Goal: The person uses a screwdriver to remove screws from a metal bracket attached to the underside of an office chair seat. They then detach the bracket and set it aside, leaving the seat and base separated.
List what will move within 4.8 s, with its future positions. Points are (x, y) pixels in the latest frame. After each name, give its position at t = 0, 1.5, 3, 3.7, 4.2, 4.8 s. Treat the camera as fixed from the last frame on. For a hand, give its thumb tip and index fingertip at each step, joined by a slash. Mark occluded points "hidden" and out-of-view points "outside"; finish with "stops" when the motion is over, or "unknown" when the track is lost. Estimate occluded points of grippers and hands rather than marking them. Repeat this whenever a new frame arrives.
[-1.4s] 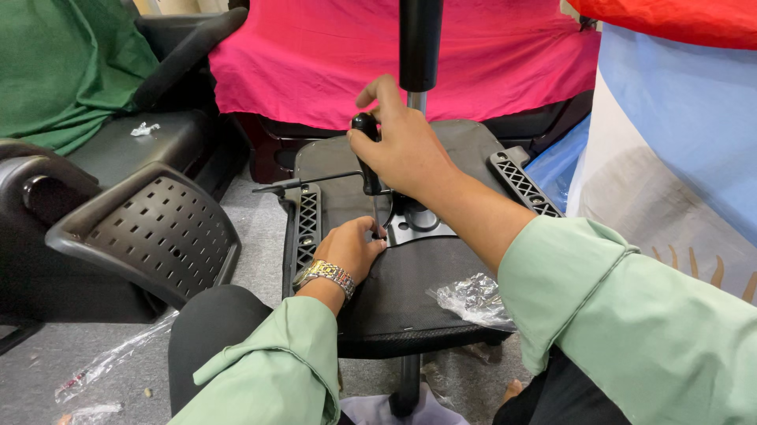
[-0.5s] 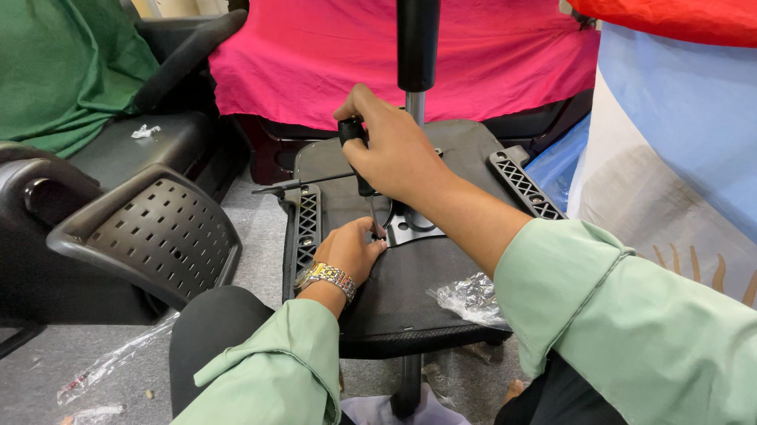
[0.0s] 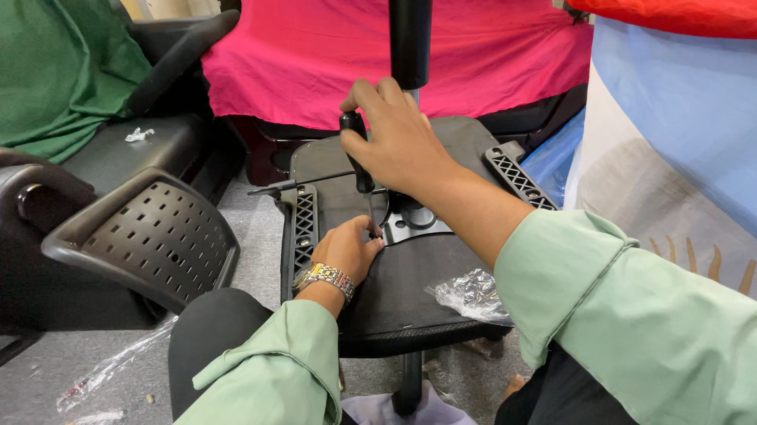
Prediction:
left hand: (383, 241)/(376, 236) (383, 241)/(376, 236) (383, 241)/(376, 234) (362, 166)/(361, 155) (373, 168)/(372, 165) (368, 174)/(366, 167)

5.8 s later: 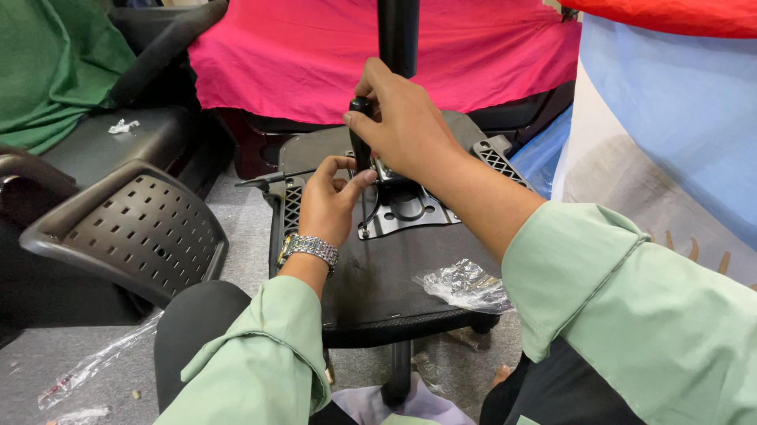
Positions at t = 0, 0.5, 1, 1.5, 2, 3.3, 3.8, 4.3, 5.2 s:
right hand: (349, 117)/(367, 96) (351, 112)/(357, 91) (346, 121)/(358, 101) (352, 119)/(355, 84) (360, 114)/(337, 82) (326, 129)/(333, 95) (336, 133)/(335, 107) (341, 135)/(351, 104) (350, 113)/(351, 95)

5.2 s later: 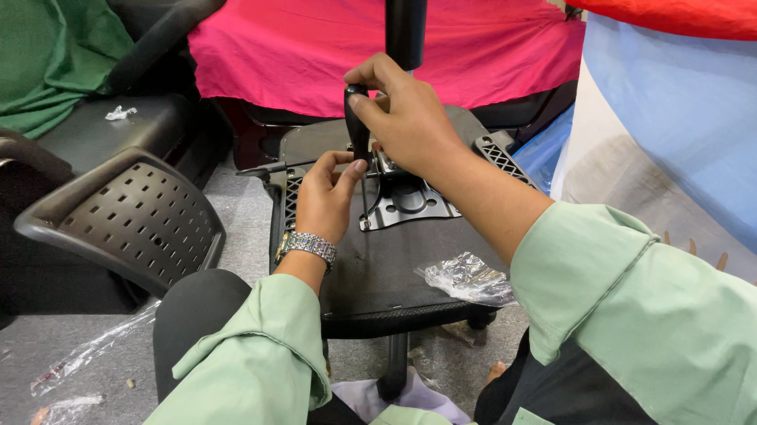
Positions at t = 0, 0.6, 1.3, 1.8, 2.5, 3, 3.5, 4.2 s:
left hand: (365, 158)/(358, 157) (372, 171)/(350, 171) (364, 163)/(360, 160) (360, 161)/(360, 158) (378, 175)/(348, 174) (366, 166)/(349, 173) (365, 163)/(355, 162) (375, 168)/(368, 162)
right hand: (355, 105)/(356, 87) (337, 119)/(342, 90) (346, 113)/(338, 82) (334, 108)/(326, 83) (340, 133)/(354, 98) (350, 111)/(350, 82) (342, 119)/(334, 83) (335, 116)/(334, 83)

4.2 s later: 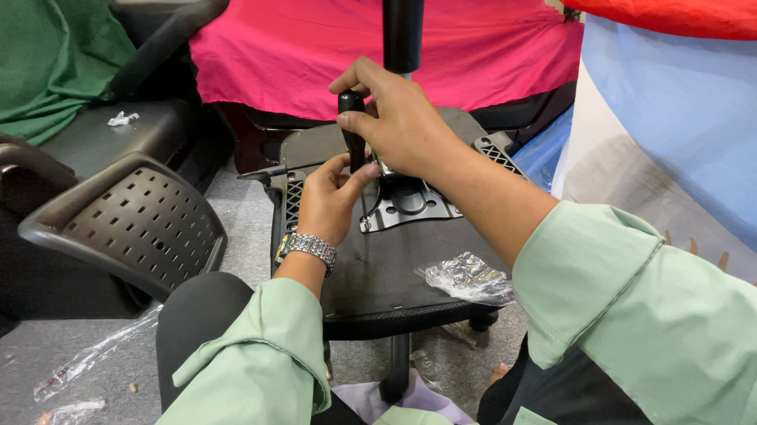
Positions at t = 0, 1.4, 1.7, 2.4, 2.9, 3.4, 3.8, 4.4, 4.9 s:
left hand: (376, 168)/(369, 163) (375, 234)/(362, 216) (369, 233)/(353, 210) (371, 236)/(349, 221) (370, 232)/(357, 211) (373, 231)/(358, 207) (363, 229)/(358, 213) stops
right hand: (336, 117)/(335, 84) (368, 227)/(371, 216) (363, 224)/(374, 214) (366, 222)/(374, 220) (369, 221)/(372, 212) (367, 224)/(365, 208) (364, 218)/(375, 213) (362, 224)/(369, 209) (369, 226)/(374, 217)

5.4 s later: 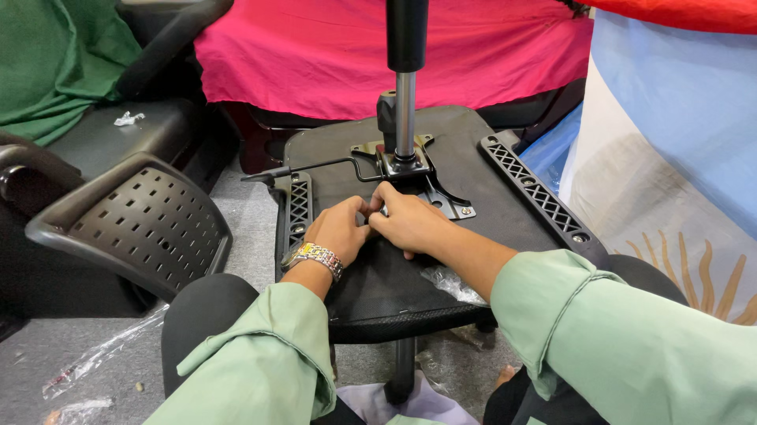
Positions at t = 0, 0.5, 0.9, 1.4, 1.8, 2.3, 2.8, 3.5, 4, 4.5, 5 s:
black-handled screwdriver: hidden hidden hidden hidden hidden (458, 230) (494, 154) (487, 135) (468, 156) (463, 158) (463, 162)
small silver screw: (465, 211) (465, 211) (465, 211) (465, 211) (465, 211) (465, 211) (465, 211) (471, 217) (460, 224) stops
left hand: (373, 229)/(366, 216) (377, 231)/(362, 219) (371, 224)/(360, 221) (375, 227)/(364, 220) (371, 219)/(361, 219) (371, 187)/(362, 215) (458, 200)/(455, 184) (469, 232)/(468, 201) (466, 231)/(457, 207) (453, 233)/(447, 208) (455, 233)/(449, 207)
right hand: (372, 218)/(378, 209) (370, 216)/(385, 219) (365, 217)/(384, 216) (366, 217)/(386, 221) (368, 215)/(381, 216) (427, 202)/(407, 186) (492, 119)/(493, 91) (480, 105)/(484, 67) (457, 129)/(461, 95) (452, 131)/(456, 99) (456, 134)/(460, 113)

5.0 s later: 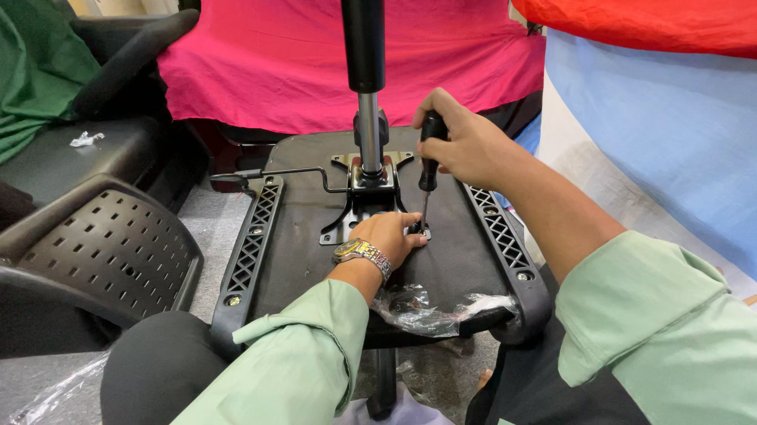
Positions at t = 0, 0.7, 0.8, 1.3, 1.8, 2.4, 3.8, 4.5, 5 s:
left hand: (425, 241)/(419, 217) (432, 214)/(426, 201) (432, 198)/(426, 194) (423, 176)/(425, 176) (425, 175)/(423, 165) (430, 167)/(434, 163) (439, 180)/(409, 171) (436, 171)/(416, 164) (439, 182)/(416, 178)
right hand: (420, 148)/(424, 127) (417, 131)/(416, 116) (402, 126)/(412, 107) (422, 119)/(393, 87) (417, 113)/(403, 77) (417, 113)/(416, 63) (418, 113)/(414, 88) (413, 126)/(433, 97) (417, 120)/(449, 98)

